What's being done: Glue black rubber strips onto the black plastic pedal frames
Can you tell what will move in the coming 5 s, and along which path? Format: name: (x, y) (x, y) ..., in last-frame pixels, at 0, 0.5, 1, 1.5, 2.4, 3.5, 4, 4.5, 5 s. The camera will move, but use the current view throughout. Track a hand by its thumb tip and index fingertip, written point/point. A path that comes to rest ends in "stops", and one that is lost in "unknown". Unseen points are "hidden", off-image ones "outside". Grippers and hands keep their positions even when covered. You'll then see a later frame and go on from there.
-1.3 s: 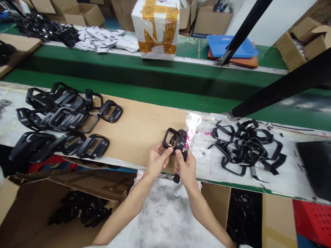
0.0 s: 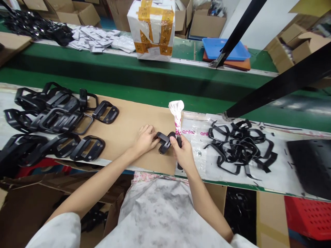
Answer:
black plastic pedal frame: (165, 142) (163, 140) (163, 136) (164, 136) (165, 136) (165, 137) (164, 136) (155, 138) (168, 158)
hammer with white wrapped head: (178, 129) (175, 128) (176, 143) (176, 156) (184, 152) (177, 157) (184, 140) (187, 141) (191, 145)
left hand: (158, 136)/(155, 139) (158, 136)/(159, 135) (156, 135)/(157, 126) (156, 136)/(160, 124) (156, 136)/(159, 126) (156, 137)/(159, 126) (158, 137)/(159, 129) (151, 137)/(148, 143) (165, 146)/(165, 143)

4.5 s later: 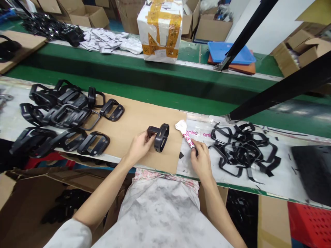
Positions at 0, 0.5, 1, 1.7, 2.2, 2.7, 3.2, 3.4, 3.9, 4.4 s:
black plastic pedal frame: (159, 136) (171, 156) (166, 158) (166, 156) (168, 156) (168, 156) (167, 158) (168, 158) (166, 157) (171, 160)
left hand: (154, 136)/(152, 140) (169, 144)/(169, 141) (166, 143)/(165, 137) (166, 144)/(167, 143) (166, 145)/(166, 144) (166, 144)/(166, 144) (166, 145)/(168, 146) (167, 144)/(169, 147) (160, 146)/(164, 144) (169, 150)/(168, 147)
right hand: (195, 149)/(190, 139) (171, 153)/(170, 142) (171, 147)/(170, 144) stops

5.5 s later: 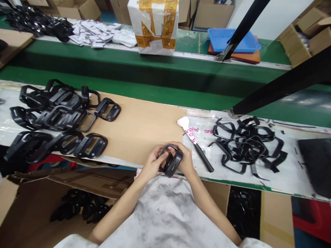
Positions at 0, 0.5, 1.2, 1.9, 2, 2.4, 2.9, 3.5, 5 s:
black plastic pedal frame: (171, 161) (172, 160) (172, 159) (175, 152) (174, 151) (164, 147) (164, 153) (170, 157) (168, 154)
left hand: (169, 151)/(169, 149) (169, 150)/(170, 149) (167, 153)/(166, 146) (166, 160)/(166, 143) (166, 155)/(166, 140) (162, 133)/(158, 143) (165, 140)/(166, 137) (171, 143)/(172, 139) (105, 101)/(104, 105)
right hand: (169, 147)/(168, 145) (171, 149)/(168, 145) (172, 146)/(169, 144) (177, 141)/(173, 145) (175, 142)/(172, 146) (170, 149)/(173, 134) (169, 143)/(164, 140) (169, 146)/(163, 142) (167, 143)/(167, 141)

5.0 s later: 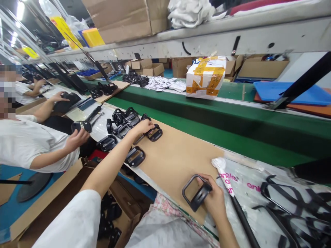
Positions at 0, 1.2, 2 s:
left hand: (156, 126)/(153, 128) (136, 154)/(131, 157) (162, 167)/(163, 164)
right hand: (197, 179)/(197, 177) (198, 179)/(197, 177) (204, 178)/(202, 178)

